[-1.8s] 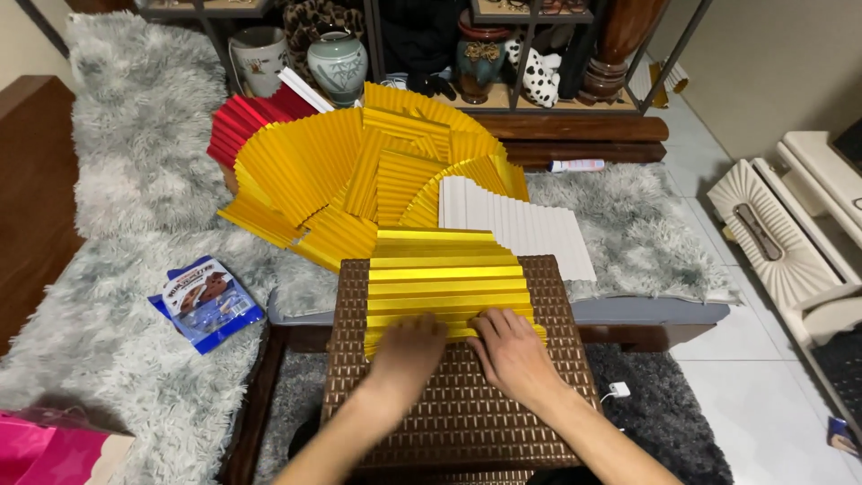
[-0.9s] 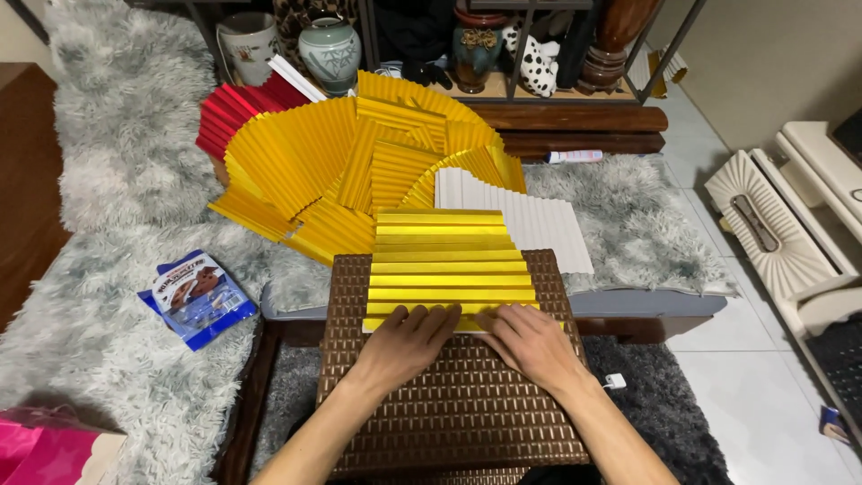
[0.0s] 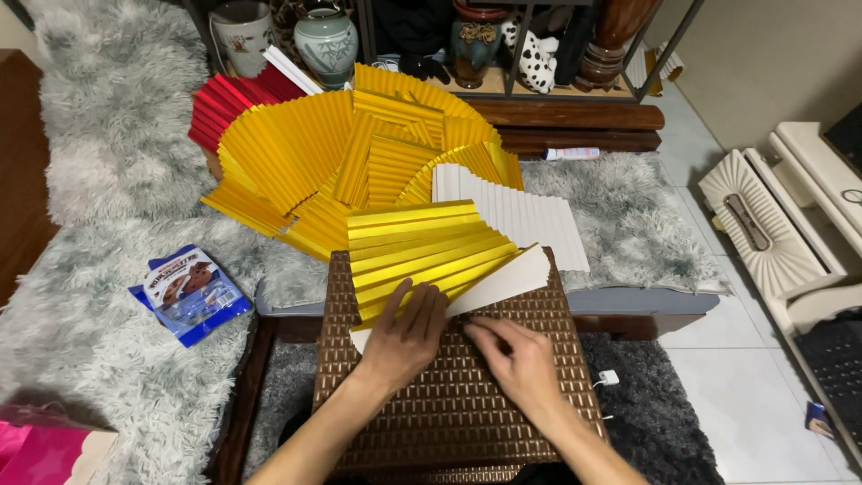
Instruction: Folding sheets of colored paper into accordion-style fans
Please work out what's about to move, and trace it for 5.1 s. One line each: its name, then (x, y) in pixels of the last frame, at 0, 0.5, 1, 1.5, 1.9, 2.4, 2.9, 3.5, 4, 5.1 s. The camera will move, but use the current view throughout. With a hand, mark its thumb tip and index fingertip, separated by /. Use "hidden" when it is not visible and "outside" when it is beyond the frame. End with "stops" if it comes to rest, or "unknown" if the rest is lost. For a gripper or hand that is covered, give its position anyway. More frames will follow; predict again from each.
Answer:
gold and white pleated paper sheet: (434, 267) (472, 202) (446, 288) stops
left hand: (437, 311)/(439, 295) (483, 351)/(468, 296) (432, 342)/(443, 311) (422, 348)/(431, 311) (439, 361)/(431, 324) (439, 365)/(433, 326) (515, 369)/(500, 327) (438, 377)/(422, 330) (408, 376)/(396, 331) (409, 379)/(399, 332)
right hand: (476, 333)/(473, 323) (480, 280)/(483, 271) (470, 333)/(460, 321) (459, 352)/(448, 322) (461, 361)/(458, 320) (516, 356)/(506, 317) (523, 360)/(507, 321) (533, 370)/(507, 321) (511, 366)/(500, 320) (521, 361)/(501, 327)

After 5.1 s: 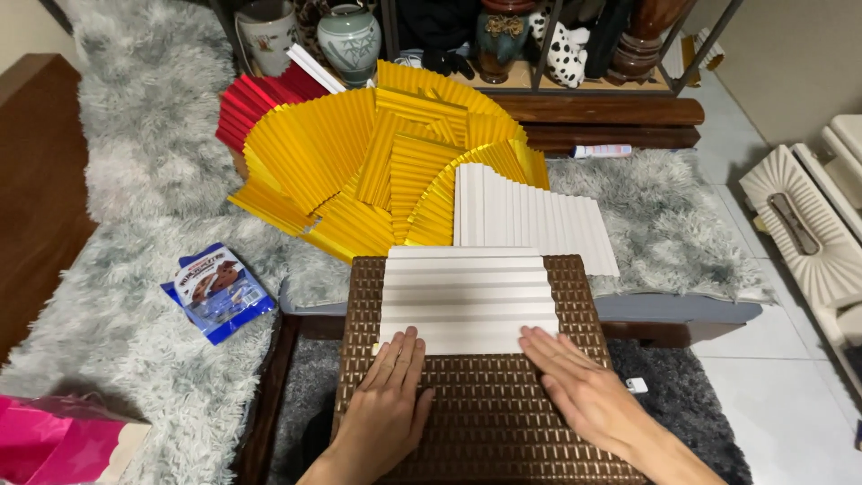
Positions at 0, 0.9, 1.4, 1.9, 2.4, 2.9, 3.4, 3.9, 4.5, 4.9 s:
left hand: (430, 393)/(420, 344) (487, 390)/(477, 339) (415, 383)/(404, 337) (421, 356)/(406, 326) (472, 342)/(474, 334) (501, 335)/(494, 338) (499, 332)/(494, 328) (499, 329)/(492, 328) (470, 332)/(470, 324) (452, 332)/(449, 324)
right hand: (545, 378)/(525, 342) (567, 385)/(535, 339) (567, 385)/(536, 340) (498, 348)/(495, 323) (532, 342)/(515, 324) (527, 339)/(533, 334) (526, 333)/(533, 331) (523, 332)/(524, 331) (494, 338)/(491, 328) (493, 339)/(494, 327)

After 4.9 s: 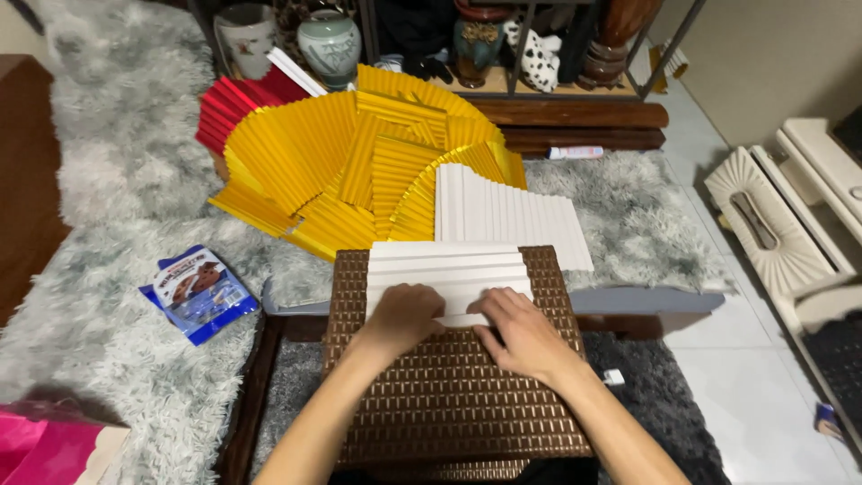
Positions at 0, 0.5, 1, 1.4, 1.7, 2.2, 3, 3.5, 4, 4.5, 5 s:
left hand: (436, 324)/(433, 316) (421, 335)/(414, 324) (400, 342)/(403, 326) (400, 342)/(401, 330) (403, 336)/(407, 326) (384, 345)/(383, 331) (385, 324)/(391, 321) (398, 326)/(393, 319) (460, 306)/(458, 297) (458, 297)/(460, 290) (453, 297)/(452, 286)
right hand: (476, 328)/(476, 317) (469, 330)/(475, 321) (466, 337)/(473, 324) (494, 337)/(497, 324) (512, 333)/(507, 322) (531, 342)/(523, 326) (529, 321)/(517, 317) (473, 320)/(464, 301) (472, 308)/(472, 293) (498, 300)/(488, 291) (532, 288)/(523, 279)

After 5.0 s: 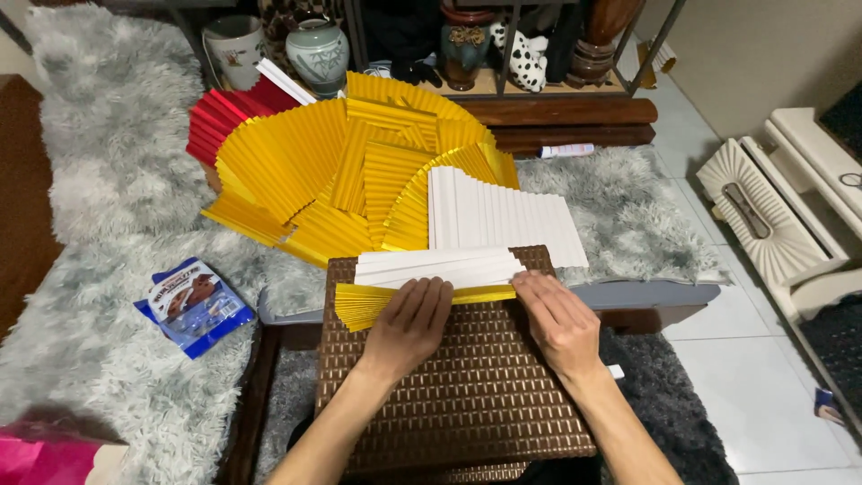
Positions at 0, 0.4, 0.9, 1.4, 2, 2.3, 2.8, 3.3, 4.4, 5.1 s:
gold and white pleated paper sheet: (435, 280) (447, 288) (449, 289) (463, 281) (461, 237) (434, 289) (440, 286) (439, 287) (447, 287) (438, 280)
left hand: (444, 301)/(444, 290) (463, 318)/(462, 304) (371, 328)/(381, 314) (418, 323)/(423, 317) (457, 370)/(468, 339) (417, 372)/(430, 335) (435, 385)/(435, 343) (435, 390)/(434, 345) (415, 389)/(406, 348) (465, 349)/(460, 350)
right hand: (523, 290)/(514, 282) (487, 307)/(478, 295) (486, 316)/(474, 298) (487, 318)/(483, 309) (482, 324)/(471, 296) (472, 355)/(461, 340) (469, 367)/(459, 347) (505, 384)/(499, 341) (517, 375)/(520, 338) (523, 362)/(508, 339)

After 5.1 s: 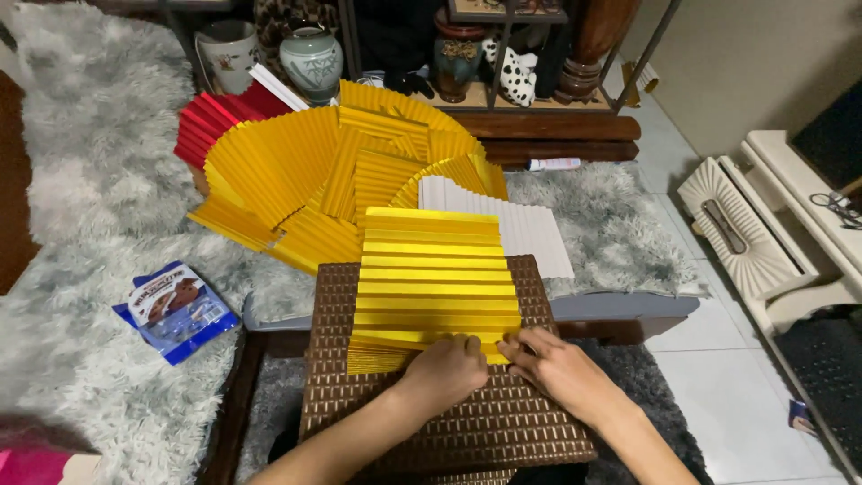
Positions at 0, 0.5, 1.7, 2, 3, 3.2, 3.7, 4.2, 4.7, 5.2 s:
left hand: (460, 356)/(455, 357) (489, 365)/(488, 347) (434, 363)/(420, 350) (418, 375)/(405, 357) (391, 382)/(386, 362) (383, 374)/(399, 352) (450, 340)/(443, 314) (436, 331)/(437, 329) (439, 334)/(435, 326) (434, 327)/(429, 315)
right hand: (518, 370)/(503, 347) (521, 368)/(507, 347) (464, 363)/(456, 341) (450, 368)/(454, 353) (479, 376)/(484, 356) (475, 370)/(479, 349) (477, 328)/(480, 328) (465, 336)/(475, 333) (459, 335)/(473, 327) (477, 324)/(475, 316)

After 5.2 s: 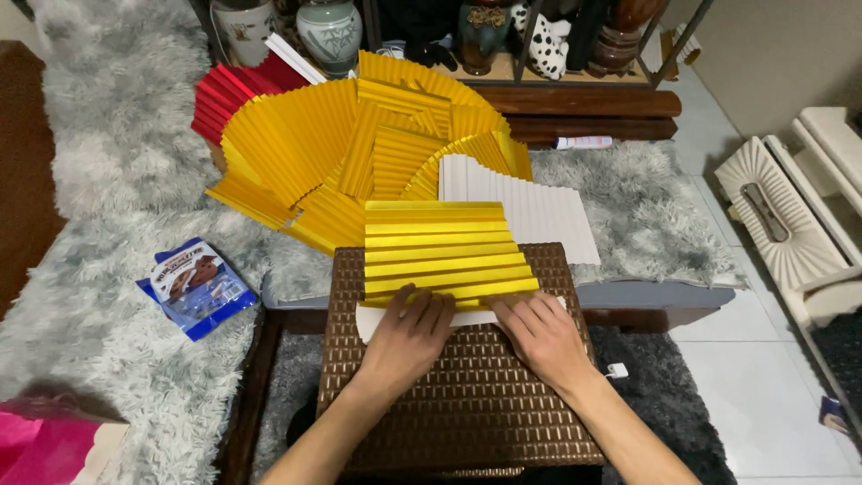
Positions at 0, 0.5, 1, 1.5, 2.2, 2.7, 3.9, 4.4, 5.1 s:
gold and white pleated paper sheet: (448, 268) (413, 268) (394, 278) (427, 259) (447, 262) (479, 260) (490, 266) (459, 263) (504, 211)
left hand: (449, 315)/(445, 302) (454, 313)/(456, 301) (460, 329)/(455, 307) (444, 316)/(457, 288) (451, 322)/(462, 296) (433, 323)/(446, 293) (446, 337)/(455, 314) (440, 322)/(448, 301) (476, 328)/(474, 288)
right hand: (495, 313)/(493, 305) (494, 314)/(491, 306) (508, 326)/(494, 297) (513, 315)/(502, 290) (498, 326)/(485, 301) (501, 319)/(488, 291) (484, 330)/(474, 313) (497, 324)/(486, 295) (489, 298)/(499, 280)

